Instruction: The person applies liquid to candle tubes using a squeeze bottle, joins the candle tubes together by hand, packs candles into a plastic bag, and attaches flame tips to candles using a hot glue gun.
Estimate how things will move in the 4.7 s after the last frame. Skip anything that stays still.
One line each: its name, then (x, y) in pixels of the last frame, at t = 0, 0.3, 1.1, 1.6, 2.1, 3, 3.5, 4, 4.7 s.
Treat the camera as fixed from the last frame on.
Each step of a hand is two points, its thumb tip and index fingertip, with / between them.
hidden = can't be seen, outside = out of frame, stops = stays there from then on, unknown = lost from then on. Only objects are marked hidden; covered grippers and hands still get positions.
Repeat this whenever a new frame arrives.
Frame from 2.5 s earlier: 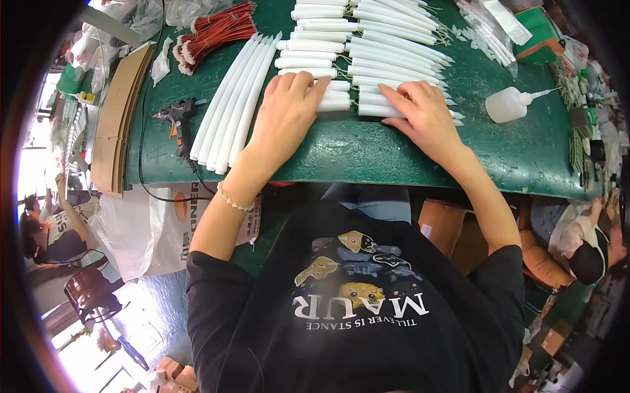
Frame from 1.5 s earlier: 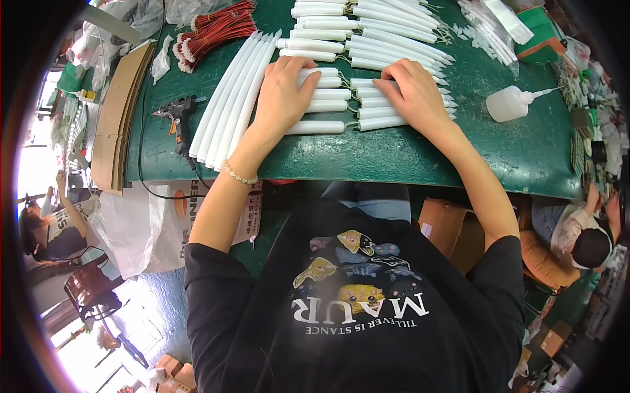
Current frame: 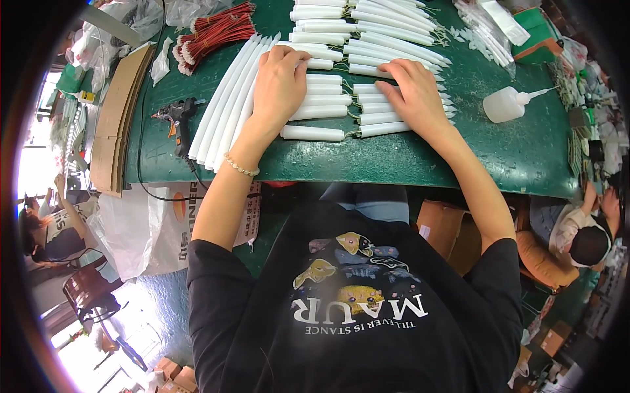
translucent squeeze bottle: (505, 105) (505, 105) (505, 105) (505, 105) (497, 106) (446, 195) (446, 202) (452, 215) (452, 215)
white two-part taper candle: (372, 131) (372, 131) (373, 129) (372, 138) (372, 138) (380, 129) (386, 128) (389, 131) (392, 129)
white two-part taper candle: (371, 119) (371, 119) (373, 117) (388, 116) stops
white two-part taper candle: (371, 108) (371, 108) (373, 107) (392, 101) stops
white two-part taper candle: (368, 98) (368, 98) (371, 98) (387, 87) stops
white two-part taper candle: (364, 88) (364, 88) (366, 88) (384, 73) stops
left hand: (302, 63)/(306, 56) (303, 63)/(306, 57) (317, 84)/(318, 77) (334, 93)/(328, 78) (324, 113)/(319, 84) (318, 145)/(314, 126) (321, 143)/(321, 123) (323, 147)/(328, 126) (325, 142)/(331, 123)

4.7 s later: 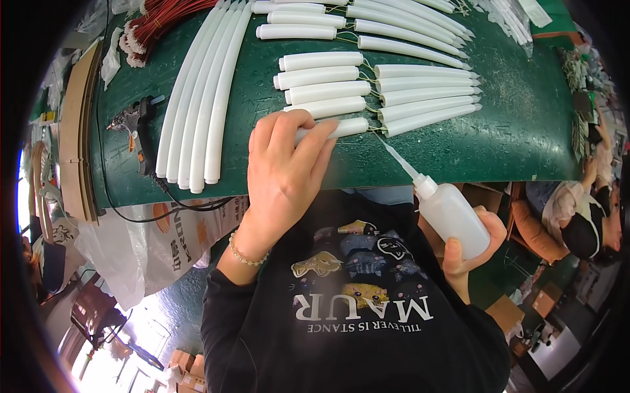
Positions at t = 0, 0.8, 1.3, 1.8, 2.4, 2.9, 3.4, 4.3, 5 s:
translucent squeeze bottle: (452, 215) (454, 202) (457, 193) (458, 188) (452, 169) (459, 162) (458, 156) (526, 82) (532, 89)
white two-part taper candle: (392, 129) (393, 130) (393, 132) (393, 132) (393, 132) (393, 132) (393, 132) (394, 132) (393, 143)
right hand: (446, 245)/(482, 207) (450, 228)/(486, 195) (458, 219)/(488, 189) (455, 214)/(488, 182) (444, 191)/(485, 164) (456, 184)/(488, 156) (453, 176)/(484, 149) (525, 88)/(532, 85) (408, 145)/(413, 128)

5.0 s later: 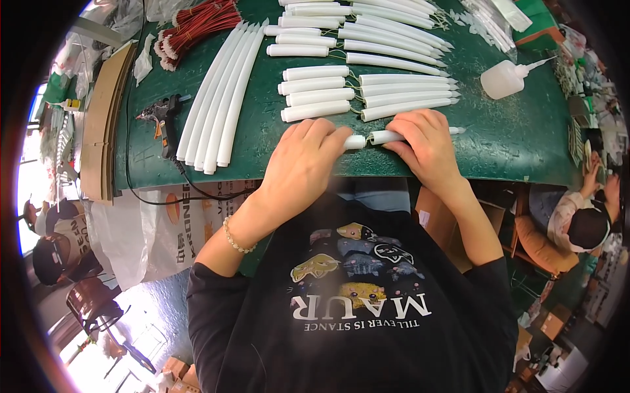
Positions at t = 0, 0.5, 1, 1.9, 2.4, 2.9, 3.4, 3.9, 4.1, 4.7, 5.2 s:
white two-part taper candle: (376, 138) (375, 148) (376, 159) (372, 153) (365, 156) (361, 153) (349, 159) (340, 145) (341, 156) (203, 98) (204, 99)
left hand: (337, 149)/(344, 132) (351, 154)/(351, 148) (352, 163)/(350, 154) (352, 166)/(344, 151) (355, 172)/(341, 159) (352, 164)/(340, 151) (326, 178)/(318, 163) (314, 169)/(301, 157) (316, 178)/(312, 159) (194, 132)/(186, 123) (334, 125)/(334, 103)
right hand: (392, 143)/(394, 125) (389, 153)/(391, 136) (391, 166)/(386, 147) (384, 164)/(379, 145) (384, 165)/(374, 145) (380, 162)/(371, 140) (371, 163)/(364, 144) (365, 143)/(350, 123) (367, 159)/(350, 139) (386, 114)/(379, 84) (384, 123)/(387, 106)

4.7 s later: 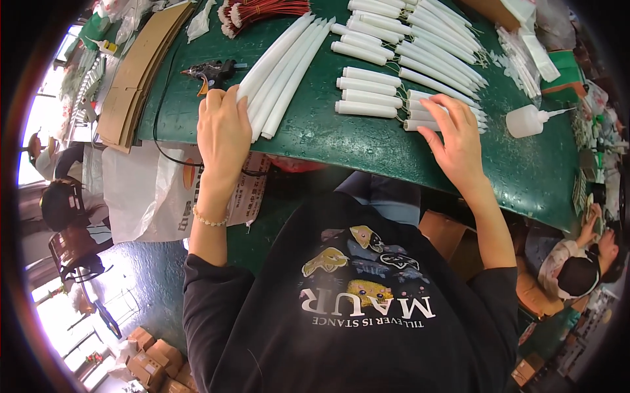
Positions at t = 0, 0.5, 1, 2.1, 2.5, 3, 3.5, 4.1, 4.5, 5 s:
white two-part taper candle: (260, 71) (273, 68) stops
white two-part taper candle: (411, 125) (409, 128) (412, 128) (412, 143) (417, 147) (415, 148) (411, 150) (410, 150) (407, 151) (402, 152)
left hand: (244, 99)/(237, 89) (376, 128)/(383, 107) (385, 136)/(386, 124) (399, 149)/(391, 147) (398, 146)/(398, 132) (394, 148)/(401, 137) (396, 156)/(399, 139) (397, 155)/(386, 146) (394, 158)/(395, 139) (391, 162)/(380, 150)
right hand: (423, 129)/(425, 101) (418, 137)/(425, 123) (422, 136)/(429, 123) (422, 152)/(428, 137) (426, 157)/(432, 142) (424, 158)/(430, 144) (421, 161)/(428, 146) (422, 163)/(426, 148) (419, 162)/(420, 145) (411, 163)/(411, 144)

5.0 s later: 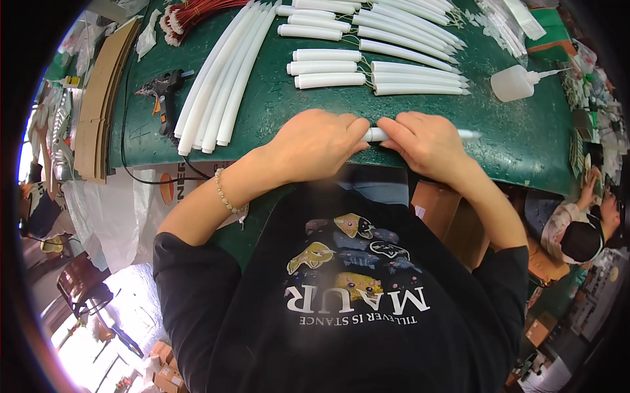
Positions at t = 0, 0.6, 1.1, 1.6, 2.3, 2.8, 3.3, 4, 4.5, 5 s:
white two-part taper candle: (375, 135) (372, 131) (365, 137) (244, 66) (216, 78) stops
white two-part taper candle: (382, 89) (382, 89) (382, 89) (382, 89) (382, 89) (381, 97) (382, 109) (378, 125) (380, 131) (382, 135)
left hand: (363, 148)/(349, 136) (362, 142)/(349, 128) (339, 149)/(339, 131) (228, 107)/(218, 94) (323, 99)/(325, 78) (345, 106)/(346, 93) (359, 114)/(349, 111) (363, 130)/(348, 127) (364, 141)/(351, 132) (366, 148)/(361, 128)
right hand: (388, 144)/(384, 124) (385, 144)/(381, 125) (386, 144)/(380, 124) (375, 98)/(361, 58) (398, 102)/(404, 85) (395, 104)/(402, 90) (398, 117)/(404, 101) (393, 135)/(396, 118) (395, 140)/(390, 120) (396, 144)/(391, 124)

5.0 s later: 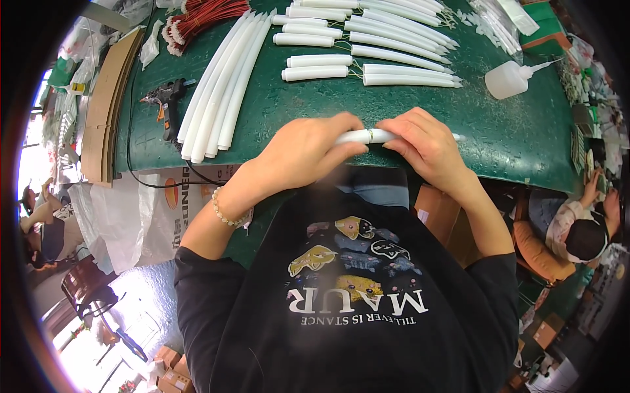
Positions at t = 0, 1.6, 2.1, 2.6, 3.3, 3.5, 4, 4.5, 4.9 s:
white two-part taper candle: (375, 136) (376, 137) (375, 140) (371, 140) (367, 136) (364, 135) (355, 142) (211, 74) (196, 72)
left hand: (360, 149)/(354, 130) (352, 152)/(357, 126) (354, 155)/(362, 130) (355, 149)/(350, 137) (362, 148)/(347, 136) (361, 147)/(345, 135) (333, 155)/(330, 139) (204, 105)/(196, 96) (211, 95)/(203, 82)

